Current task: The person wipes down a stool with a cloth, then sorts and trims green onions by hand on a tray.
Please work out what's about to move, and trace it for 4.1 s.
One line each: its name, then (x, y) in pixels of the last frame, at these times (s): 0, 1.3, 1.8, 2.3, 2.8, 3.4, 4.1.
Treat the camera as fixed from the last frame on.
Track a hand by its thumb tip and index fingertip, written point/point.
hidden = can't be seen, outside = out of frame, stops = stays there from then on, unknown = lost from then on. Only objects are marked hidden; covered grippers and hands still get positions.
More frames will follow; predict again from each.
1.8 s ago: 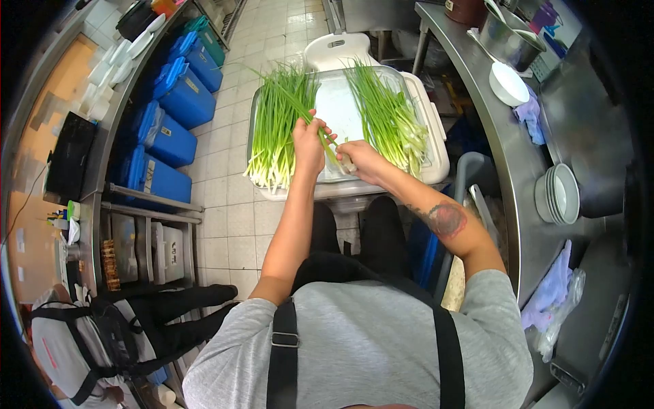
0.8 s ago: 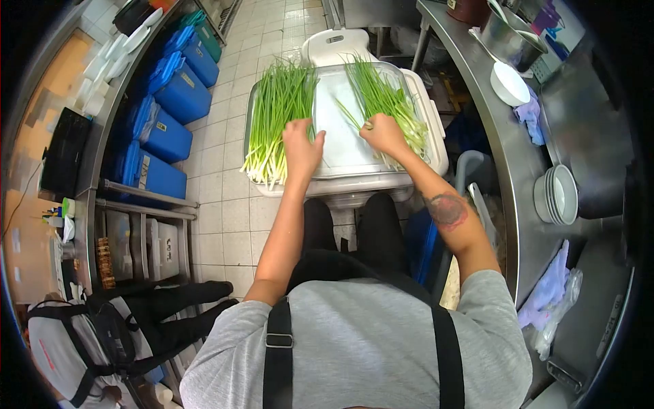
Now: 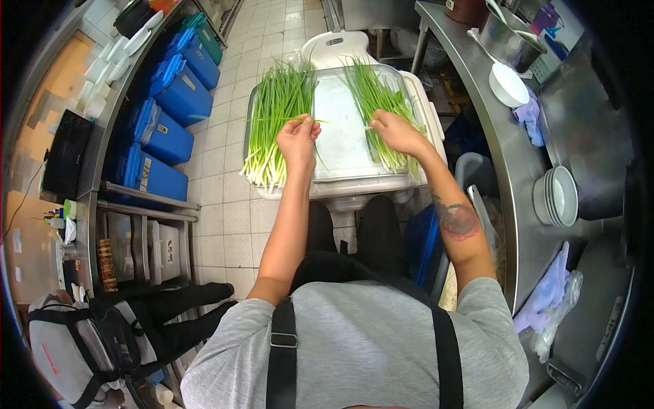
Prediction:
large bunch of green onions: (375, 104) (381, 110) (355, 110) (361, 111) stops
green onion: hidden hidden hidden hidden (361, 127) (365, 131) (340, 99)
left hand: (308, 117)/(307, 116) (398, 154)/(395, 137) (375, 155)/(370, 141) (342, 142)/(335, 133) (350, 145)/(352, 134) (353, 147)/(351, 138) (354, 118)/(356, 116)
right hand: (373, 122)/(378, 124) (399, 132)/(398, 112) (388, 128)/(383, 109) (386, 121)/(382, 108) (365, 145)/(373, 138) (370, 140)/(377, 141) (365, 127)/(362, 129)

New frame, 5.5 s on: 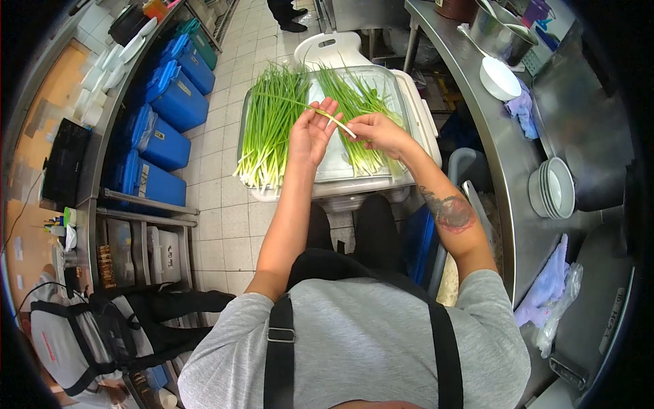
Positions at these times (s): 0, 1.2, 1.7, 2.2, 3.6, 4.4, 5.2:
green onion: hidden (338, 98) (334, 109) (295, 112) (338, 140) (274, 129) hidden
left hand: (313, 110)/(317, 104) (347, 117)/(353, 114) (347, 119)/(344, 114) (309, 114)/(305, 108) (336, 161)/(340, 154) (287, 137)/(277, 127) (343, 137)/(337, 140)
right hand: (349, 128)/(348, 130) (356, 124)/(357, 124) (354, 116)/(351, 125) (351, 121)/(350, 125) (384, 101)/(383, 96) (367, 120)/(378, 114) (373, 112)/(377, 111)

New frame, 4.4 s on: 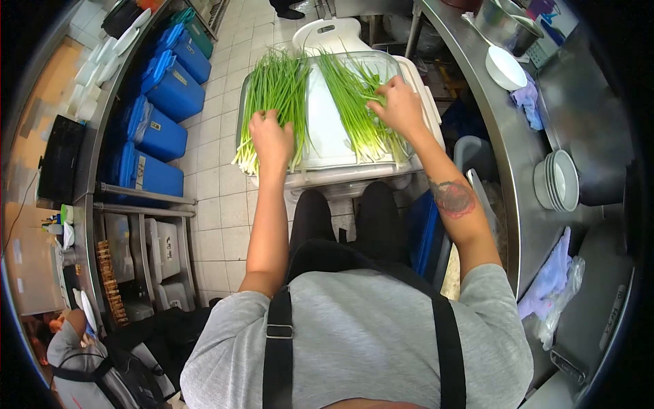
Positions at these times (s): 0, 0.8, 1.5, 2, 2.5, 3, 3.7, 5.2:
green onion: hidden hidden (340, 106) (335, 100) (297, 107) (311, 112) (333, 103) (311, 99)
left hand: (288, 123)/(277, 112) (346, 122)/(340, 126) (346, 136)/(342, 133) (337, 125)/(337, 125) (303, 118)/(301, 120) (322, 119)/(323, 120) (346, 120)/(344, 115) (325, 104)/(317, 95)
right hand: (371, 105)/(382, 100) (377, 98)/(381, 97) (348, 118)/(351, 119) (343, 119)/(340, 119) (353, 140)/(360, 135) (354, 124)/(357, 123) (350, 110)/(351, 110) (359, 105)/(358, 109)

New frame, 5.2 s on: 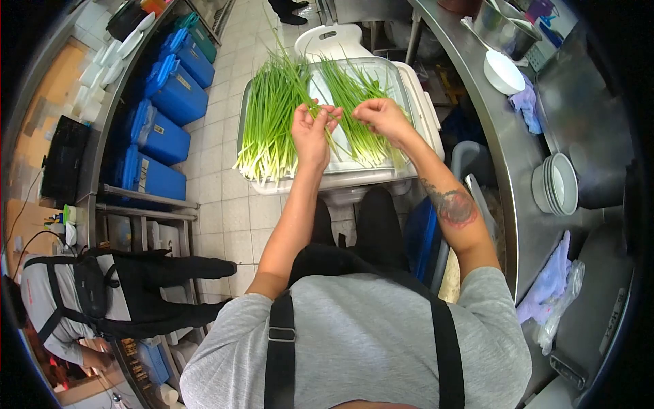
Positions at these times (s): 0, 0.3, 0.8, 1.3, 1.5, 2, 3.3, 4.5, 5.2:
green onion: (310, 105) (280, 116) (288, 129) (317, 128) (313, 128) (268, 117) hidden hidden hidden
thin green onion: hidden (329, 136) (327, 133) (326, 123) (325, 124) (271, 119) hidden hidden hidden
green onion: hidden hidden hidden hidden hidden hidden (327, 110) (267, 118) hidden
left hand: (324, 110)/(316, 101) (289, 119)/(284, 113) (296, 133)/(299, 133) (328, 136)/(331, 133) (328, 137)/(328, 131) (274, 129)/(266, 118) (330, 115)/(332, 115) (272, 132)/(266, 122) (319, 126)/(320, 124)
right hand: (357, 112)/(356, 116) (379, 109)/(380, 100) (347, 147)/(351, 143) (331, 133)/(332, 135) (331, 130)/(332, 132) (349, 140)/(359, 135) (343, 117)/(341, 119) (342, 137)/(345, 138) (327, 132)/(331, 134)

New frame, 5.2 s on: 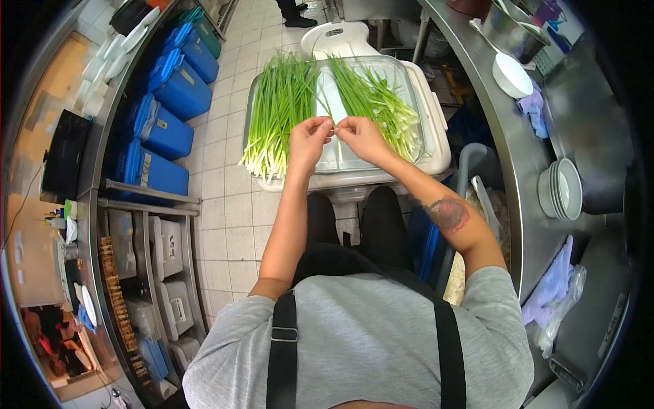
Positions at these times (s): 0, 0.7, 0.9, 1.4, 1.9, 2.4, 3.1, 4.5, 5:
thin green onion: (329, 110) (294, 111) (275, 113) hidden hidden hidden hidden hidden hidden
green onion: hidden hidden hidden (363, 110) (355, 114) (363, 114) (370, 117) (370, 123) (368, 122)
left hand: (328, 123)/(328, 121) (311, 122)/(305, 118) (289, 125)/(278, 118) (317, 127)/(307, 120) (359, 126)/(355, 122) (363, 133)/(359, 129) (365, 143)/(363, 140) (365, 148)/(363, 145) (364, 149)/(362, 146)
right hand: (336, 130)/(340, 132) (358, 118)/(359, 117) (369, 120)/(375, 119) (365, 121)/(373, 121) (358, 112)/(357, 112) (368, 99)/(366, 101) (381, 89)/(381, 91) (378, 101)/(380, 95) (376, 106)/(375, 105)

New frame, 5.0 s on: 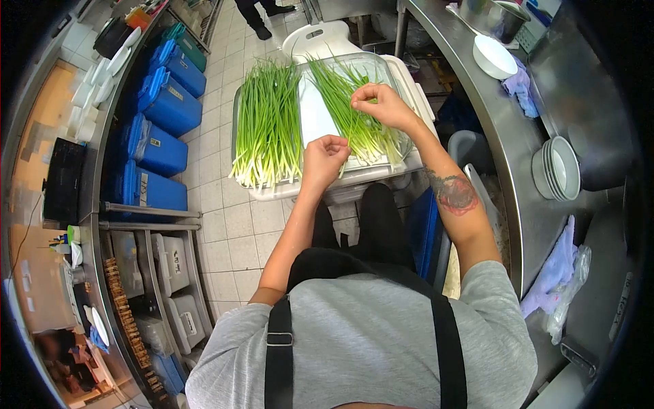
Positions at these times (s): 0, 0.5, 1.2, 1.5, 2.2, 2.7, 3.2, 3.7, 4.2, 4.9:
green onion: (349, 122) (349, 122) (266, 125) hidden hidden hidden hidden hidden hidden hidden
green onion: hidden hidden hidden (336, 112) (309, 92) (360, 123) (263, 129) hidden hidden hidden
green onion: hidden hidden hidden hidden hidden hidden hidden (342, 113) (317, 106) (302, 102)
left hand: (347, 149)/(346, 147) (345, 150)/(343, 147) (278, 135)/(268, 128) (319, 133)/(318, 127) (323, 112)/(324, 108) (352, 141)/(356, 137) (272, 136)/(259, 132) (323, 127)/(324, 125) (327, 116)/(322, 107) (316, 115)/(312, 107)
right hand: (355, 105)/(355, 104) (361, 99)/(365, 98) (351, 138)/(359, 131) (344, 121)/(349, 121) (338, 123)/(337, 125) (362, 84)/(353, 85) (351, 145)/(363, 136) (347, 125)/(352, 127) (348, 129)/(345, 121) (332, 131)/(337, 136)

